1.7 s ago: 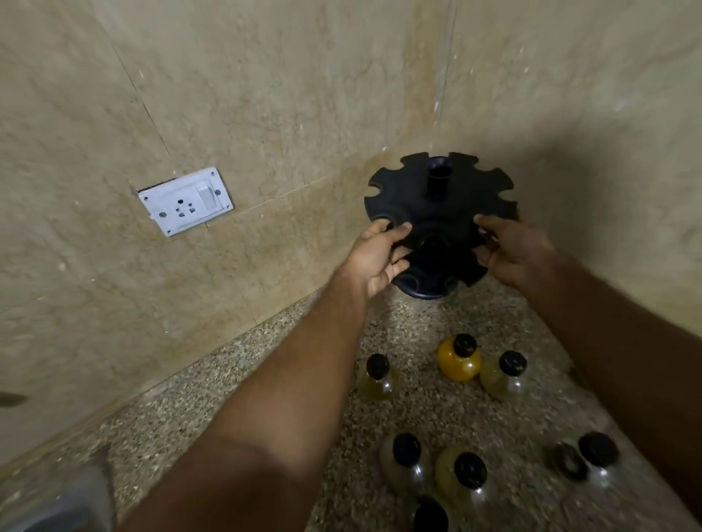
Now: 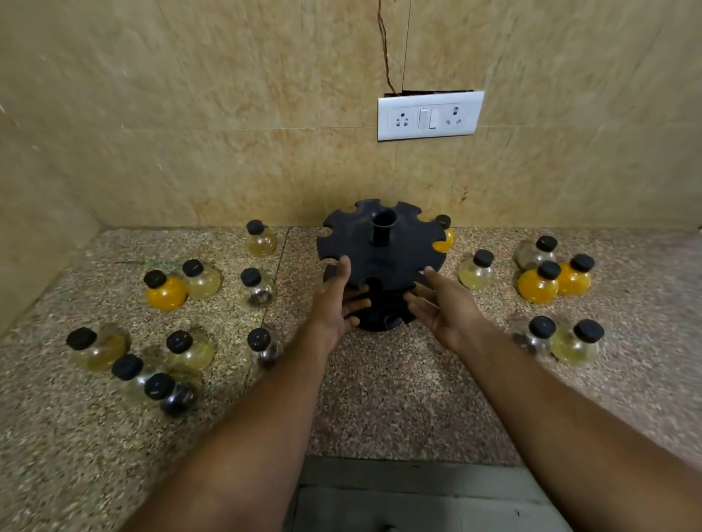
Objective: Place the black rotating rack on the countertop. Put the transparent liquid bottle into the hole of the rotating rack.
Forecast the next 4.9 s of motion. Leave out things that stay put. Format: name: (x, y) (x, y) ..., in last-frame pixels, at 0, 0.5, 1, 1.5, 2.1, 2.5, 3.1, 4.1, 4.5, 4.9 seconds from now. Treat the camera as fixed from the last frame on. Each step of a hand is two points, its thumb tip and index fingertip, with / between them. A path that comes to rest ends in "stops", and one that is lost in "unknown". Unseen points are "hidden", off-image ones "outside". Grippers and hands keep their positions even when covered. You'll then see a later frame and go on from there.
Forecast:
black rotating rack: (381, 263) (376, 265) (376, 265) (376, 265) (377, 262) (374, 261) (363, 262) (363, 262) (368, 264) (377, 260)
clear bottle with dark bottom: (534, 336) (534, 336) (547, 332) (510, 318) (434, 311) (432, 310) (400, 313) stops
pale yellow liquid bottle: (576, 342) (576, 342) (576, 342) (576, 342) (576, 342) (576, 342) (576, 342) (549, 309) (482, 294) (446, 314)
left hand: (349, 256)/(363, 274) (490, 348)/(472, 336) (507, 395)/(489, 335) (432, 307)/(443, 318) (394, 319)/(411, 329) (394, 318)/(410, 327) (507, 357)/(491, 338) (473, 295)/(472, 296) (423, 298)/(441, 302) (398, 316)/(416, 323)
right hand: (424, 271)/(419, 274) (505, 342)/(513, 336) (530, 338)/(556, 313) (497, 324)/(503, 304) (423, 320)/(418, 297) (413, 314)/(414, 294) (520, 351)/(525, 340) (533, 309)/(543, 295) (467, 300)/(471, 282) (426, 325)/(420, 301)

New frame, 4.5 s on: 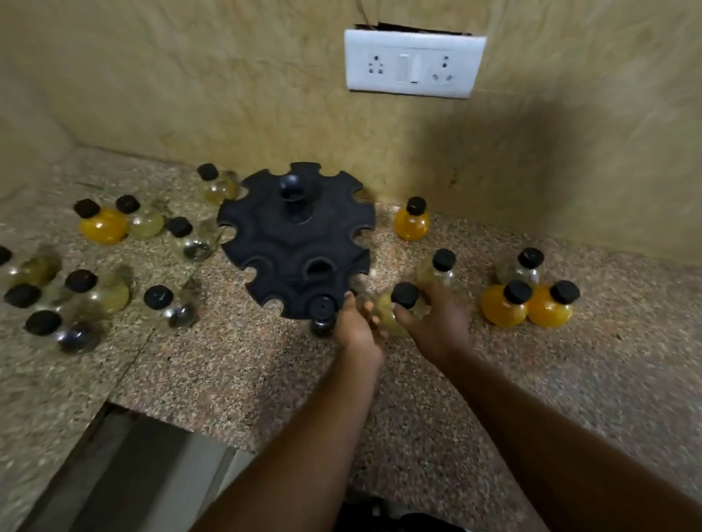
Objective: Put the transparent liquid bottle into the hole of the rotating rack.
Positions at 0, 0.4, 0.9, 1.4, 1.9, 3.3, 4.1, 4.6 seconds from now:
black rotating rack: (299, 239) (308, 238) (293, 231) (296, 231) (291, 234) (289, 235) (285, 235) (284, 232)
pale yellow liquid bottle: (397, 308) (340, 318) (335, 308) (337, 301) (285, 319) stops
pale yellow liquid bottle: (439, 271) (439, 271) (439, 271) (439, 271) (439, 271) (375, 288) (326, 309) (332, 299)
left hand: (353, 292)/(371, 301) (314, 306)/(328, 320) (306, 300)/(323, 317) (310, 301)/(323, 317) (385, 318)/(394, 317) (333, 286)/(356, 297) (294, 306)/(311, 315) (342, 324)/(355, 332)
right hand: (395, 308)/(411, 287) (338, 325)/(345, 295) (333, 306)/(342, 274) (327, 299)/(339, 272) (411, 308)/(435, 292) (368, 296)/(375, 267) (316, 310)/(323, 281) (336, 298)/(347, 269)

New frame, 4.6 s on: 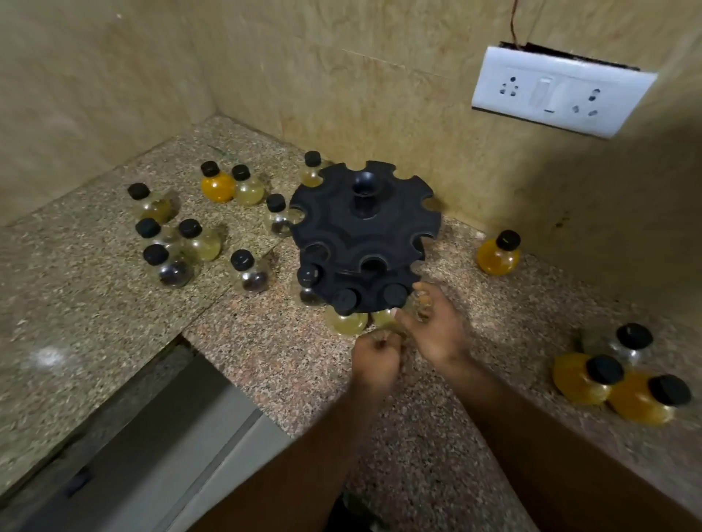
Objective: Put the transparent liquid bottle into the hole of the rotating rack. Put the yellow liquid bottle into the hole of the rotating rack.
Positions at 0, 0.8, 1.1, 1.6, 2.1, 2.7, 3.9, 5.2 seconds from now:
black rotating rack: (364, 234) (364, 234) (364, 234) (364, 234) (364, 234) (357, 229) (346, 230) (346, 230)
orange-yellow liquid bottle: (585, 377) (588, 377) (581, 371) (514, 335) (406, 324) (380, 313) (365, 305) (365, 305)
orange-yellow liquid bottle: (647, 397) (647, 397) (647, 397) (647, 397) (647, 397) (647, 397) (647, 397) (536, 360)
left hand: (393, 337)/(404, 349) (528, 404)/(534, 338) (528, 406)/(540, 337) (458, 288)/(452, 293) (379, 302)/(390, 317) (357, 299)/(364, 317) (555, 388)/(534, 352) (474, 302)/(454, 301)
right hand: (395, 310)/(413, 285) (587, 380)/(626, 385) (578, 364)/(610, 363) (515, 333)/(539, 324) (406, 331)/(415, 303) (377, 308)/(390, 285) (577, 382)/(609, 385) (533, 356)/(560, 346)

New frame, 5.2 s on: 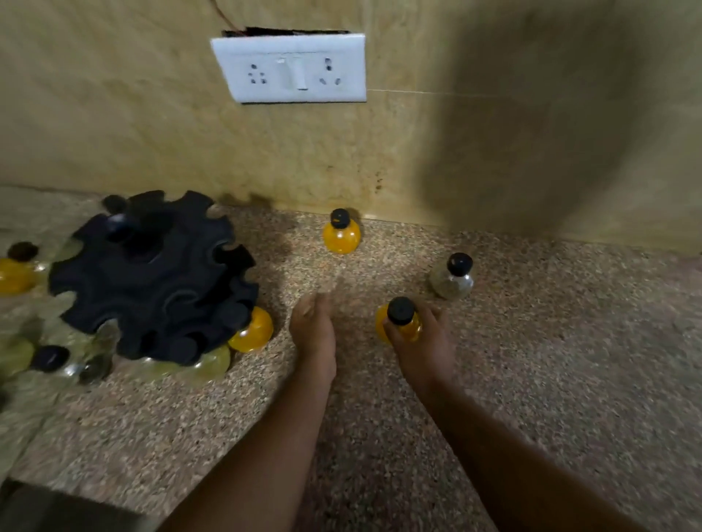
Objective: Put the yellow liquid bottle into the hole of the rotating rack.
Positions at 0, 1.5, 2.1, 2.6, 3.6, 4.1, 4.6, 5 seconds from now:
black rotating rack: (157, 276) (189, 262) (172, 272) (172, 272) (174, 270) (175, 269) (169, 270) (168, 269)
orange-yellow liquid bottle: (398, 320) (247, 327) (182, 354) stops
transparent liquid bottle: (452, 276) (452, 276) (452, 276) (454, 274) (326, 297) (244, 335) stops
left hand: (322, 293)/(312, 297) (222, 343)/(237, 350) (368, 321)/(367, 315) (426, 349)/(420, 282) (230, 297)/(264, 308) (201, 344)/(218, 352) (196, 342)/(212, 351) (204, 340)/(215, 349)
right hand: (386, 322)/(406, 301) (229, 333)/(244, 296) (403, 308)/(424, 296) (449, 277)/(481, 262) (309, 304)/(321, 279) (226, 345)/(233, 310) (220, 341)/(231, 303) (219, 333)/(235, 299)

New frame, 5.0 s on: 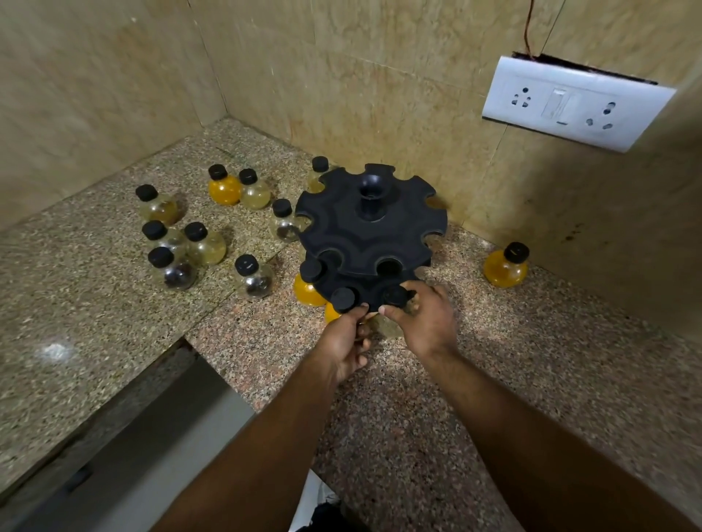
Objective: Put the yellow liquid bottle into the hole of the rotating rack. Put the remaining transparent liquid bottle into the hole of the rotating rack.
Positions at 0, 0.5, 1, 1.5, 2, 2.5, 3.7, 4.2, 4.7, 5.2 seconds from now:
black rotating rack: (370, 236) (372, 230) (372, 230) (372, 230) (372, 230) (365, 234) (422, 236) stops
transparent liquid bottle: (391, 313) (351, 255) stops
orange-yellow liquid bottle: (506, 265) (506, 265) (506, 265) (514, 274) (499, 313) (424, 310) (381, 311) (356, 287) stops
clear bottle with dark bottom: (253, 275) (253, 275) (253, 275) (253, 275) (253, 275) (253, 275) (253, 275) (253, 275) (255, 275) (303, 298)
left hand: (366, 306)/(373, 318) (430, 335)/(438, 348) (513, 286)/(489, 254) (528, 273)/(522, 247) (479, 288)/(465, 279) (392, 300)/(408, 311) (365, 290)/(368, 301) (264, 304)/(235, 305) (251, 272)/(240, 253) (300, 299)/(296, 278)
right hand: (384, 307)/(404, 285) (451, 319)/(465, 306) (506, 329)/(538, 313) (506, 321)/(545, 301) (500, 309)/(519, 296) (419, 314)/(430, 290) (384, 323)/(410, 302) (301, 343)/(311, 319) (259, 337)/(292, 294) (295, 313)/(314, 287)

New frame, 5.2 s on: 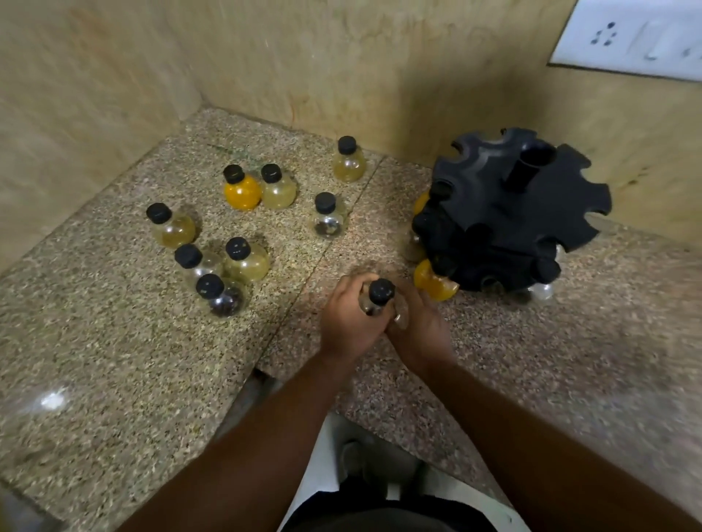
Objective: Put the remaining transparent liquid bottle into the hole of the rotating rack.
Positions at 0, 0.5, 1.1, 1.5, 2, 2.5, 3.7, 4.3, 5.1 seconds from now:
clear bottle with dark bottom: (380, 298) (488, 318) (487, 291) (488, 293) (491, 296) (491, 296) (491, 296) hidden hidden
clear bottle with dark bottom: (328, 215) (328, 215) (328, 215) (328, 215) (328, 215) (324, 212) (383, 235) (471, 251) (429, 208)
left hand: (391, 302)/(376, 279) (471, 280)/(475, 300) (475, 279)/(473, 294) (469, 298)/(472, 307) (360, 285)/(347, 277) (328, 214)/(304, 187) (400, 241)/(381, 208) (484, 255)/(477, 215) (428, 193)/(418, 174)
right hand: (384, 318)/(394, 285) (484, 321)/(501, 300) (489, 290)/(509, 270) (475, 304)/(507, 293) (370, 330)/(376, 300) (320, 287)/(343, 250) (429, 243)/(435, 240) (515, 232)/(505, 241) (448, 222)/(436, 226)

